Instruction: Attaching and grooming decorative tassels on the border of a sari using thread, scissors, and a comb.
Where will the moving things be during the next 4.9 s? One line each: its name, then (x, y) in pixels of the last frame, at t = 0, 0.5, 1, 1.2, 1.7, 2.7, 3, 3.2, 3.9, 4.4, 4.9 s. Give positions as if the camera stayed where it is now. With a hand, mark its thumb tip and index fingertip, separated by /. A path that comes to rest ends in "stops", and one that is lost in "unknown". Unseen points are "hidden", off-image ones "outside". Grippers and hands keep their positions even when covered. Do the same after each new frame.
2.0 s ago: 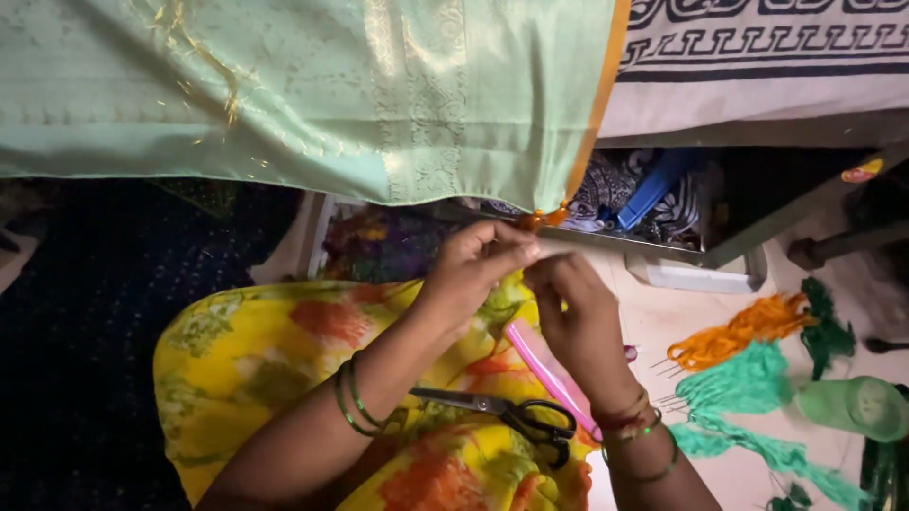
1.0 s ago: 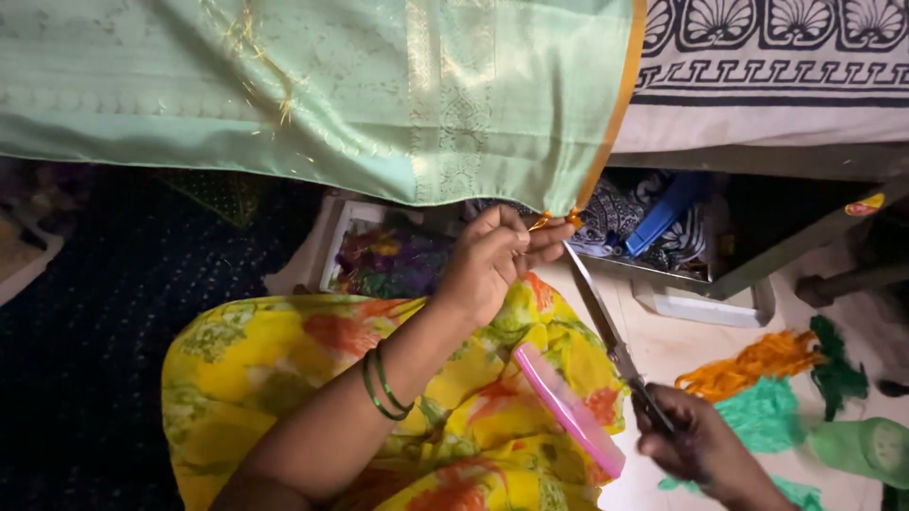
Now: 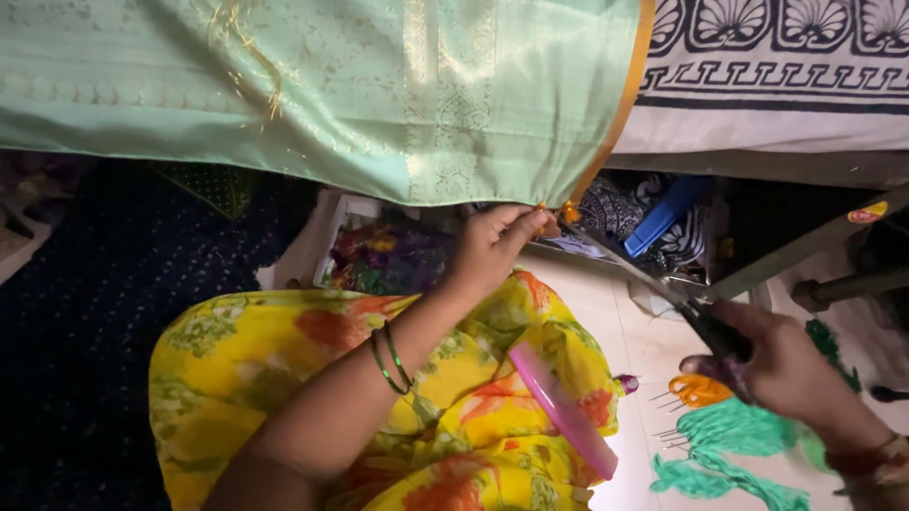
black-handled metal scissors: (673, 298) (683, 269) (685, 272) (667, 268) (618, 252) (508, 446) stops
orange thread bundle: (540, 221) (519, 220) (515, 239) (513, 247) (478, 294) (421, 372) (418, 371) (403, 338) (516, 313) (514, 300) (511, 284)
pale green sari with orange border and tassels: (409, 99) (395, 104) (396, 95) (395, 99) (384, 101) (414, 115) (414, 115) (414, 115) (414, 115) (424, 109) (401, 108)
left hand: (539, 217)/(549, 222) (517, 230)/(525, 234) (534, 212)/(538, 210) (525, 222)/(536, 225) (517, 231)/(529, 237) (408, 414)/(414, 427) (391, 393)/(401, 405) (340, 338)/(358, 344) (509, 343)/(509, 344) (520, 232)/(519, 192) (533, 223)/(530, 216)
right hand: (676, 365)/(708, 322) (705, 340)/(737, 302) (700, 345)/(730, 296) (676, 336)/(699, 277) (630, 313)/(669, 276) (559, 462)/(546, 445) (451, 343)/(427, 329) (449, 335)/(443, 318) (550, 285)/(549, 283) (642, 315)/(643, 307) (544, 275)/(550, 269)

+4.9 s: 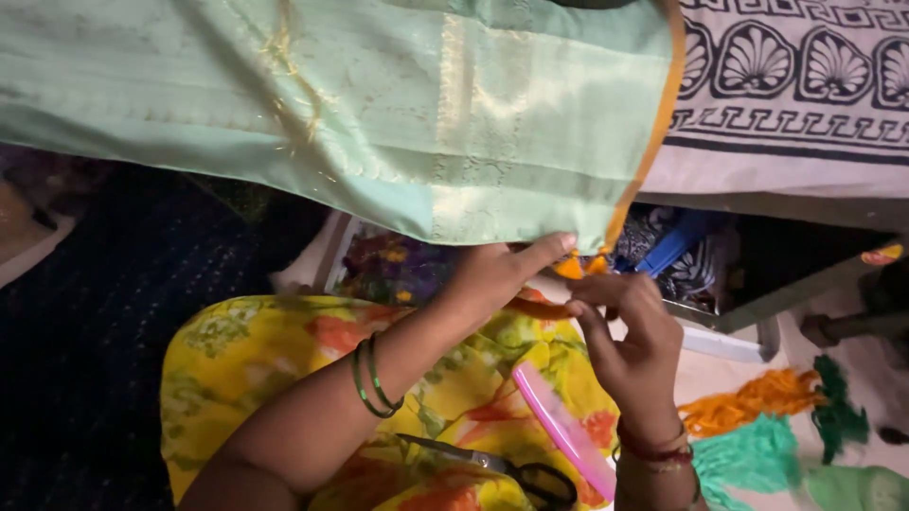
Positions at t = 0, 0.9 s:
orange thread bundle: (540, 307) (482, 379)
pale green sari with orange border and tassels: (438, 125) (440, 148)
left hand: (564, 246)/(560, 238) (415, 375)/(413, 360)
right hand: (574, 299)/(580, 294) (576, 395)/(570, 394)

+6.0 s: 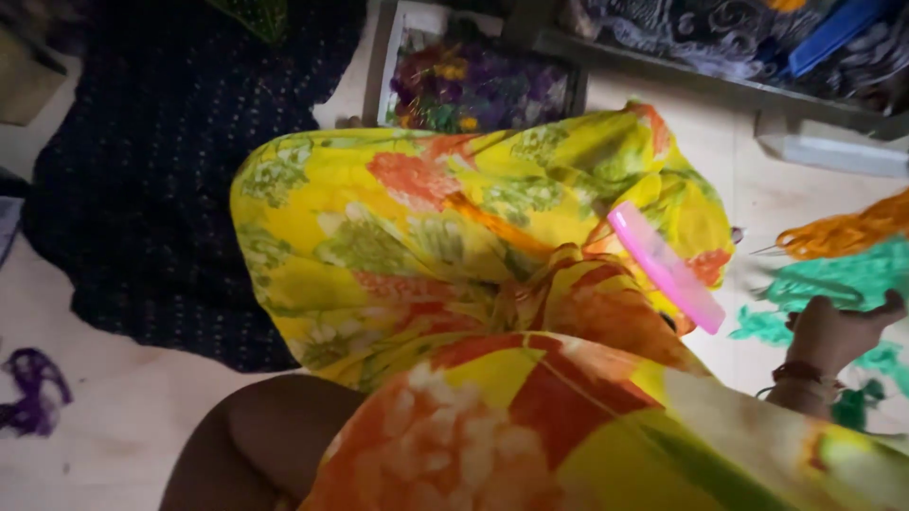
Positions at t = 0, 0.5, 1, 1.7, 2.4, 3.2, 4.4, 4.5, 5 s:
mint green thread bundle: (817, 292) (819, 282) (803, 269) (755, 228) (679, 208) (765, 176) outside outside outside
right hand: (824, 313)/(885, 289) (833, 302)/(850, 276) outside outside (820, 119)/(851, 91) outside outside outside outside

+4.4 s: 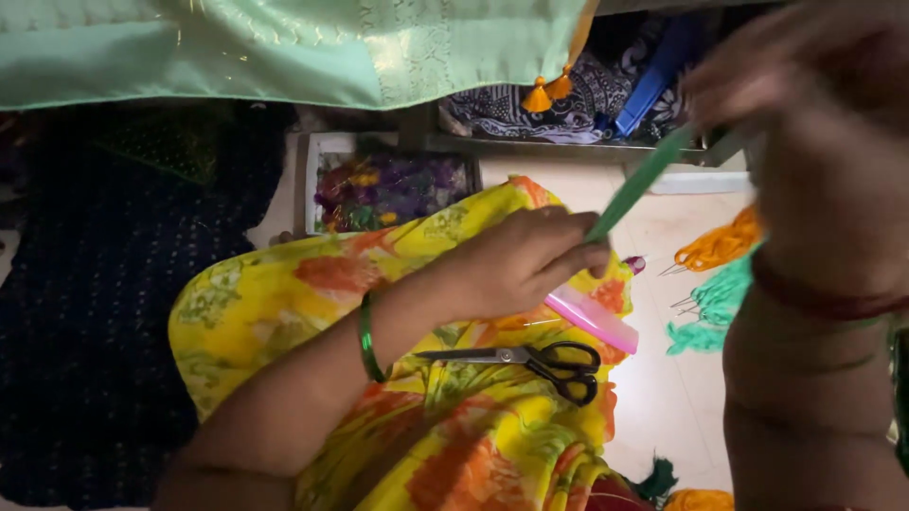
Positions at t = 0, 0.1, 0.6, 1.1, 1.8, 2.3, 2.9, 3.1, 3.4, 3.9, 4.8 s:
pink plastic comb: (589, 315) (589, 315) (589, 315) (589, 315) (589, 315) (606, 294) (688, 214) (563, 236) (582, 229) (622, 227) (554, 262)
mint green thread bundle: (639, 182) (718, 144) (690, 174) (508, 226) (600, 238) (588, 231) (558, 261) (553, 262) (552, 269) (554, 268) (531, 269)
left hand: (589, 261)/(587, 254) (565, 268)/(560, 273) (497, 271)/(497, 266) (544, 231)/(547, 205) (520, 216)/(525, 210) (539, 240)/(538, 238) (498, 274)/(495, 277) (495, 272)/(491, 275) (495, 275)/(491, 278) (489, 285)/(484, 288) (462, 271)/(456, 278)
right hand: (649, 142)/(673, 129) (666, 141)/(688, 129) (701, 133)/(703, 122) (559, 212)/(564, 206) (673, 267)/(669, 263) (647, 328)/(635, 300) (661, 256)/(662, 252) (609, 273)/(610, 262) (614, 272)/(622, 260) (627, 274)/(637, 265) (610, 298)/(608, 280)

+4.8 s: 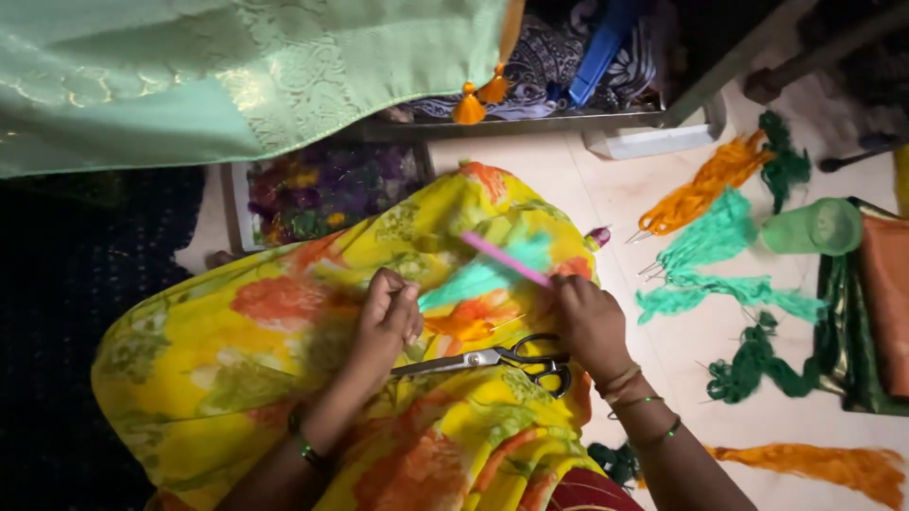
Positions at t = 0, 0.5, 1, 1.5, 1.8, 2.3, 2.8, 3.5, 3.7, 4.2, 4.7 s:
pink plastic comb: (511, 263) (521, 284) (434, 380) stops
mint green thread bundle: (483, 278) (351, 281) (386, 303) (511, 246) (615, 215) hidden hidden hidden hidden hidden hidden
pale green sari with orange border and tassels: (234, 74) (234, 74) (234, 74) (234, 74) (234, 74) (216, 53) (217, 66) (223, 66) (215, 66) (220, 69) (212, 76)
left hand: (411, 288)/(406, 295) (299, 244)/(298, 247) (414, 302)/(399, 291) (442, 295)/(422, 302) (408, 258)/(402, 238) (450, 198)/(446, 159) (444, 212)/(440, 176) (428, 215)/(437, 196) (426, 212)/(438, 199) (428, 212)/(441, 204) (430, 177)/(449, 156)
right hand: (570, 295)/(567, 277) (574, 310)/(565, 292) (425, 304)/(408, 287) (693, 114)/(671, 135) (807, 131)/(807, 118) (491, 192)/(483, 185) (485, 206)/(477, 207) (478, 203)/(467, 200) (474, 201)/(464, 199) (478, 207)/(469, 203) (473, 235)/(446, 225)

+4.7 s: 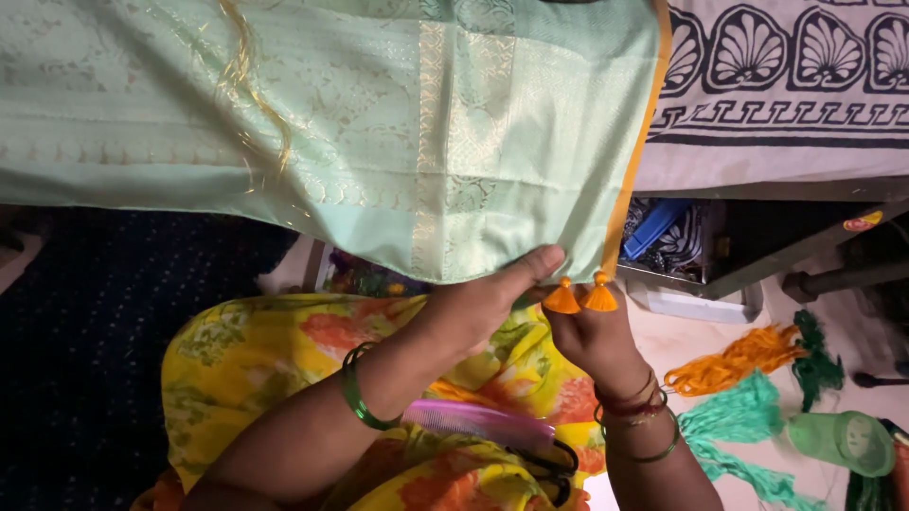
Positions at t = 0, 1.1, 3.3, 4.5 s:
mint green thread bundle: hidden (541, 263) hidden (516, 281)
pale green sari with orange border and tassels: (420, 142) (425, 133) (443, 134) (403, 158)
left hand: (552, 252)/(564, 238) (528, 252)/(541, 253) (552, 264)/(567, 241) (541, 232)/(529, 249)
right hand: (555, 303)/(538, 289) (585, 254)/(585, 249) unknown

